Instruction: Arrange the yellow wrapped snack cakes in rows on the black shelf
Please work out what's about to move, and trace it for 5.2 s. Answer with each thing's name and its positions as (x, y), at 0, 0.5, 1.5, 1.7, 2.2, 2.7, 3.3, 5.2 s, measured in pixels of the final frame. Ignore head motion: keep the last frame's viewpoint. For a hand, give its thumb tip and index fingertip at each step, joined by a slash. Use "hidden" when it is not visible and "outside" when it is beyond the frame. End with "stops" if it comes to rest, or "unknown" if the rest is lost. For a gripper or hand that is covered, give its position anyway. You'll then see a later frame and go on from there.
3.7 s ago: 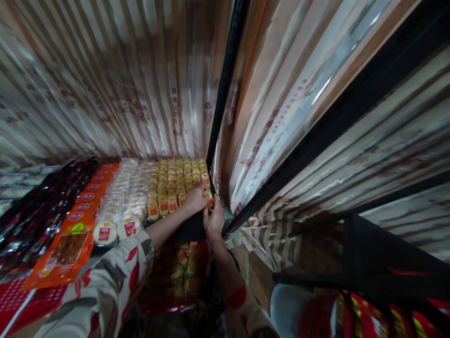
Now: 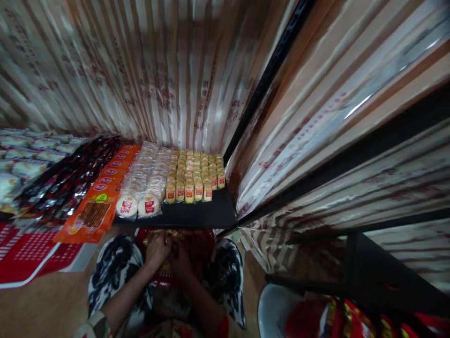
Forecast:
yellow wrapped snack cake: hidden (180, 246) (212, 221) (216, 216) (222, 197) (222, 185) (216, 186) (216, 185)
left hand: (168, 238)/(167, 236) (179, 232)/(179, 235) (208, 225)/(203, 219) (214, 222)/(208, 220) (216, 211)/(219, 207) (220, 201)/(220, 194) (215, 199)/(218, 196) (162, 237)/(161, 237)
right hand: (170, 251)/(170, 237) (179, 253)/(182, 235) (220, 221)/(220, 218) (220, 221)/(221, 217) (225, 202)/(228, 196) (224, 192)/(225, 191) (220, 191)/(219, 190) unknown

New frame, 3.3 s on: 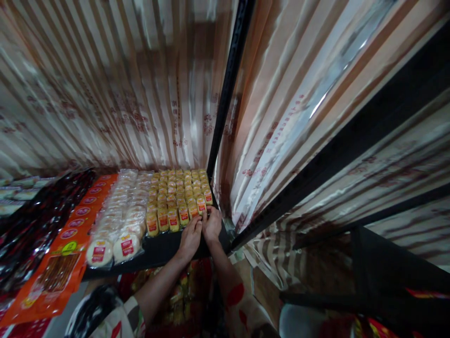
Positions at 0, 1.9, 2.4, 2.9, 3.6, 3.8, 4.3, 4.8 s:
yellow wrapped snack cake: hidden hidden hidden (158, 278) (163, 284) (170, 283) (182, 267) (193, 253)
left hand: (200, 223)/(203, 218) (150, 278)/(150, 277) (151, 272)/(151, 270) (157, 286)/(158, 269) (160, 282)/(159, 268) (166, 273)/(164, 268) (175, 273)/(181, 273) (186, 260)/(184, 258)

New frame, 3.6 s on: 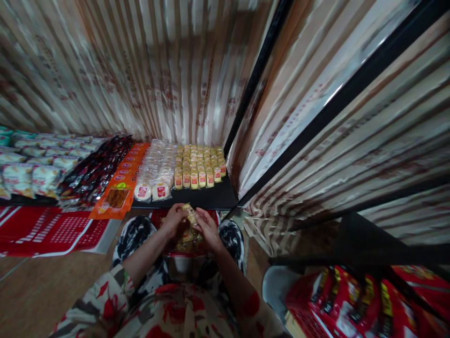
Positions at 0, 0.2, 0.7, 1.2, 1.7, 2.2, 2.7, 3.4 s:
yellow wrapped snack cake: (190, 215) (197, 213) (206, 204) (214, 199) (223, 186) (230, 175) (231, 171) (228, 171)
left hand: (188, 213)/(186, 207) (193, 208)/(191, 206) (200, 208)/(204, 208) (207, 202)/(205, 202) (219, 186)/(217, 186) (228, 175)/(228, 173) (217, 179)/(224, 179) (223, 180)/(225, 180)
right hand: (196, 216)/(196, 210) (198, 220)/(199, 204) (210, 203)/(209, 200) (219, 199)/(219, 200) (220, 197)/(225, 188) (227, 184)/(231, 180) (229, 177)/(234, 174) (227, 181)/(225, 176)

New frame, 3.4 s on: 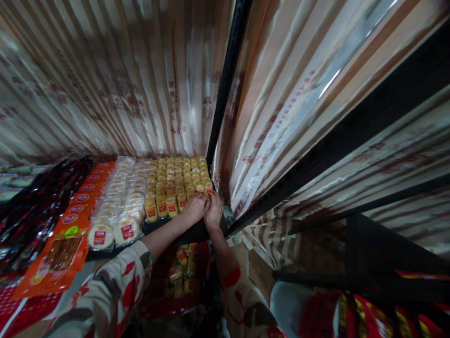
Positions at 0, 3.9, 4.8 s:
yellow wrapped snack cake: hidden (199, 229) (206, 198)
left hand: (205, 201)/(209, 200) (193, 241)/(194, 231) (202, 209)/(203, 205)
right hand: (211, 200)/(209, 193) (200, 243)/(206, 227) (206, 209)/(210, 198)

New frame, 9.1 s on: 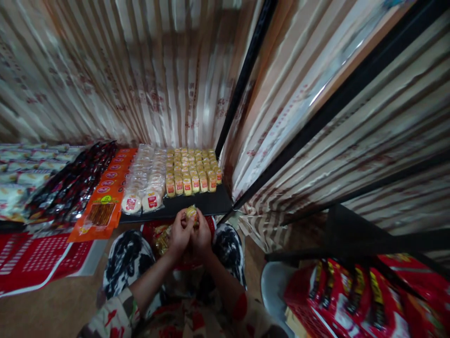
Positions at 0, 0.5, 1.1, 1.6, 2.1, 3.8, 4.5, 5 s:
yellow wrapped snack cake: (190, 213) (221, 190) (222, 181) stops
left hand: (191, 217)/(188, 211) (206, 206)/(210, 198) (212, 199)/(218, 187) (212, 198)/(217, 187) (211, 199)/(217, 187) (185, 249)/(191, 246) (175, 239)/(178, 238) (179, 238)/(182, 234)
right hand: (192, 223)/(196, 210) (220, 194)/(225, 188) (222, 183)/(226, 178) (221, 183)/(222, 179) (220, 183)/(223, 179) (198, 225)/(197, 218) (182, 234)/(179, 232) unknown

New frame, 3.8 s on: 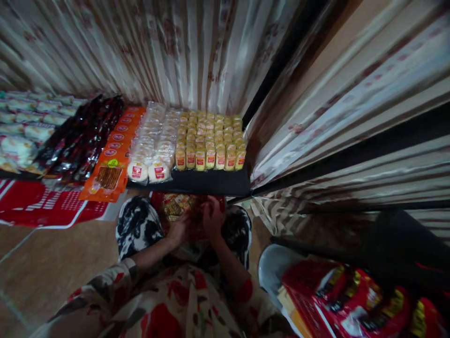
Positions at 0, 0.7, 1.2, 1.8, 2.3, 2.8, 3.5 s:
yellow wrapped snack cake: hidden hidden hidden (187, 201) (196, 203) (213, 169) (211, 166)
left hand: (191, 223)/(198, 221) (184, 209)/(187, 209) (187, 209)/(190, 206) (189, 203)/(188, 199) (191, 210)/(193, 204) (209, 180)/(213, 167) (209, 175)/(214, 163)
right hand: (208, 205)/(207, 197) (191, 207)/(188, 204) unknown

